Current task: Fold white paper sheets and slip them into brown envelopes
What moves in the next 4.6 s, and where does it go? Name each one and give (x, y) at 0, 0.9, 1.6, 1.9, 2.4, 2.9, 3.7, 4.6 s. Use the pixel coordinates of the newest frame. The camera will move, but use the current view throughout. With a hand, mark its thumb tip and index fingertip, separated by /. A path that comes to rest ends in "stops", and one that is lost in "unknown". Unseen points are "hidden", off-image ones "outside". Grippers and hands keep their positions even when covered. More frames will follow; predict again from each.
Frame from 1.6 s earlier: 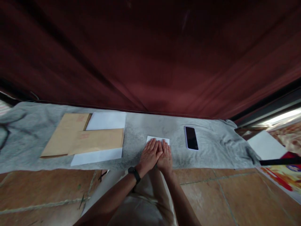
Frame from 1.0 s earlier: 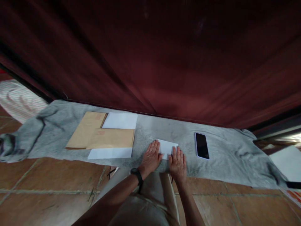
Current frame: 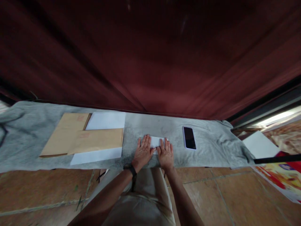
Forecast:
brown envelope: (97, 141) (97, 141) (98, 142) (98, 142) (121, 145) (123, 150) (126, 153) (116, 148)
left hand: (155, 149)/(151, 138) (152, 151)/(150, 140) (107, 153)/(112, 133) (109, 152)/(114, 131) (128, 157)/(132, 135) (131, 164)/(134, 139) (130, 163)/(135, 146) (126, 156)/(130, 136)
right hand: (159, 149)/(161, 140) (158, 153)/(158, 144) (158, 153)/(158, 144) (158, 153)/(158, 144) (143, 147)/(141, 142) (141, 151)/(139, 153) (141, 159)/(137, 157) (153, 157)/(149, 154)

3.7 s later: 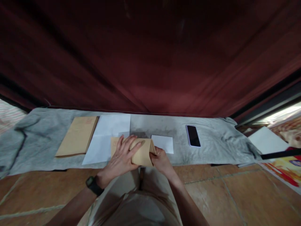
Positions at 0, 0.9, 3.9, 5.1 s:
brown envelope: (133, 151) (124, 146) (141, 150) (115, 140)
left hand: (137, 160)/(142, 144) (133, 155)/(136, 135) (143, 151)/(158, 153) (115, 151)/(122, 132)
right hand: (147, 155)/(143, 154) (158, 154)/(154, 151) unknown

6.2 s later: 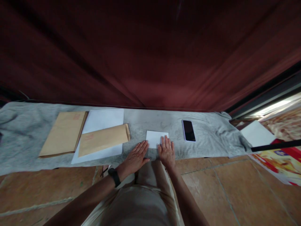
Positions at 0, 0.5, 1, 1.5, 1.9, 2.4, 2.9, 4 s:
folded white paper: (157, 140) (157, 140) (157, 139) (157, 141) (158, 141) (153, 142) (150, 136) (149, 139)
brown envelope: (104, 139) (104, 139) (104, 139) (104, 139) (103, 140) (104, 138) (113, 138) (128, 139)
left hand: (149, 159)/(149, 146) (147, 155)/(149, 146) (145, 149)/(151, 146) (146, 149)/(150, 147) (122, 146)/(120, 125) (114, 147)/(116, 125) (122, 147)/(119, 125) (135, 149)/(137, 130)
right hand: (159, 146)/(162, 137) (157, 150)/(159, 140) (159, 149)/(157, 142) (164, 140)/(165, 141) (166, 140)/(166, 142) (162, 142)/(162, 141) (160, 138)/(158, 139) (148, 140)/(144, 143)

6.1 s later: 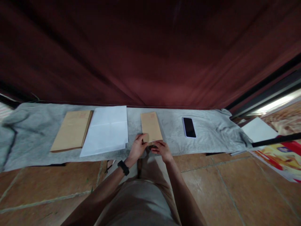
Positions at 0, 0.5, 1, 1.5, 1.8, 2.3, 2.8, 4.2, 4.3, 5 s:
left hand: (147, 143)/(147, 136) (144, 144)/(147, 137) (149, 146)/(152, 142) (146, 143)/(150, 142) (147, 150)/(152, 144) (151, 155)/(149, 143) (149, 157)/(148, 143) (151, 133)/(146, 125) (151, 133)/(146, 125) (148, 148)/(145, 137)
right hand: (154, 142)/(154, 143) (162, 143)/(158, 139) (157, 145)/(154, 140) (157, 140)/(156, 140) (150, 145)/(148, 139) (154, 150)/(154, 140) (148, 150)/(148, 142) (157, 147)/(155, 139) (157, 147)/(155, 139) (157, 148)/(158, 139)

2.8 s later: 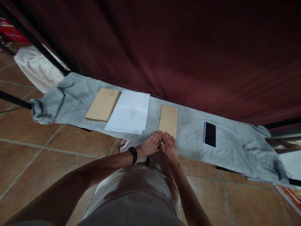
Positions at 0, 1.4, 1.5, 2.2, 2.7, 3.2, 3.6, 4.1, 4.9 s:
brown envelope: (168, 122) (169, 121) (169, 121) (169, 121) (169, 121) (170, 120) (175, 117) (170, 123) (169, 123)
left hand: (160, 149)/(163, 136) (168, 127)/(165, 118) (168, 127)/(165, 118) (163, 141)/(162, 129) (159, 136)/(161, 127) (164, 132)/(164, 124) (168, 131)/(165, 124) (159, 135)/(161, 128) (161, 148)/(164, 139)
right hand: (162, 143)/(163, 135) (172, 143)/(172, 135) (172, 143)/(172, 135) (172, 143)/(174, 135) (163, 143)/(165, 135) (168, 139)/(169, 131) (178, 134)/(177, 136) (172, 143)/(169, 141) (169, 148)/(168, 139)

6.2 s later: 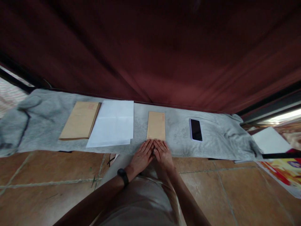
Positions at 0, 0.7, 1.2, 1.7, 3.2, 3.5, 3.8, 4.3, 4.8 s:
brown envelope: (156, 127) (156, 128) (156, 128) (156, 128) (152, 120) (152, 127) (154, 127) stops
left hand: (153, 156)/(154, 145) (153, 156)/(155, 145) (153, 156)/(155, 144) (153, 156)/(155, 144) (154, 137)/(155, 133) (154, 137)/(153, 136) (156, 142)/(158, 146) (156, 157)/(155, 144) (159, 140)/(155, 129)
right hand: (156, 151)/(153, 142) (155, 125)/(153, 120) (154, 139)/(150, 132) (162, 124)/(162, 118) (161, 138)/(160, 134) (161, 141)/(160, 135) (156, 149)/(154, 141) (156, 153)/(154, 143) (153, 154)/(151, 145)

